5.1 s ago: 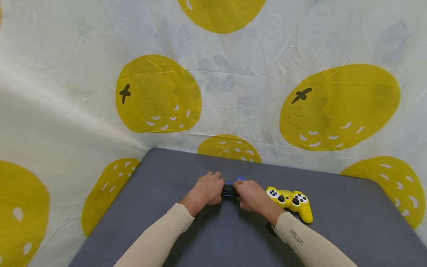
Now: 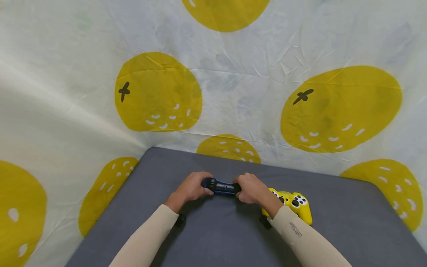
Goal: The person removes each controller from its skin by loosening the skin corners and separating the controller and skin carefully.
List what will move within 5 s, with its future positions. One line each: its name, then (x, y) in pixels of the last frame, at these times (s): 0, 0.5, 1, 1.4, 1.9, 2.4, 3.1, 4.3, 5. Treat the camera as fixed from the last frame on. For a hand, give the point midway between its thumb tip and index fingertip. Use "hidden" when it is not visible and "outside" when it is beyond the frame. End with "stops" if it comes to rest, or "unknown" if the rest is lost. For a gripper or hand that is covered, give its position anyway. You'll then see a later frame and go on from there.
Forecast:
black game controller: (223, 188) (225, 184) (228, 180) (228, 177) (229, 175) (228, 173) (230, 170) (227, 173) (226, 178)
blue silicone controller skin: (223, 192) (226, 190) (227, 187) (227, 182) (228, 179) (228, 176) (230, 173) (227, 176) (226, 181)
left hand: (217, 187) (220, 183) (220, 177) (221, 172) (221, 168) (220, 165) (222, 169) (218, 172) (217, 177)
right hand: (240, 190) (241, 188) (244, 182) (246, 175) (249, 169) (249, 174) (251, 173) (247, 175) (245, 180)

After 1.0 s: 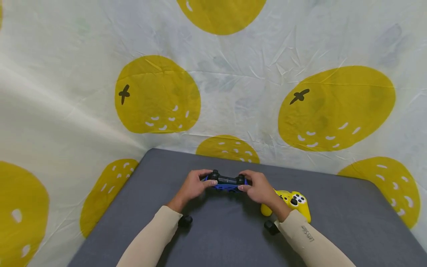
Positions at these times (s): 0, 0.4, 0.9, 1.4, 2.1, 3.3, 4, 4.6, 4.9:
black game controller: (227, 179) (227, 176) (228, 174) (227, 172) (228, 170) (225, 172) (225, 177) stops
blue silicone controller skin: (226, 186) (226, 182) (227, 179) (227, 175) (228, 173) (225, 175) (225, 180) stops
left hand: (220, 177) (220, 172) (219, 168) (219, 165) (220, 169) (217, 172) (216, 177) stops
right hand: (243, 181) (245, 174) (248, 169) (247, 173) (249, 172) (245, 174) (244, 179) (242, 182) (242, 183)

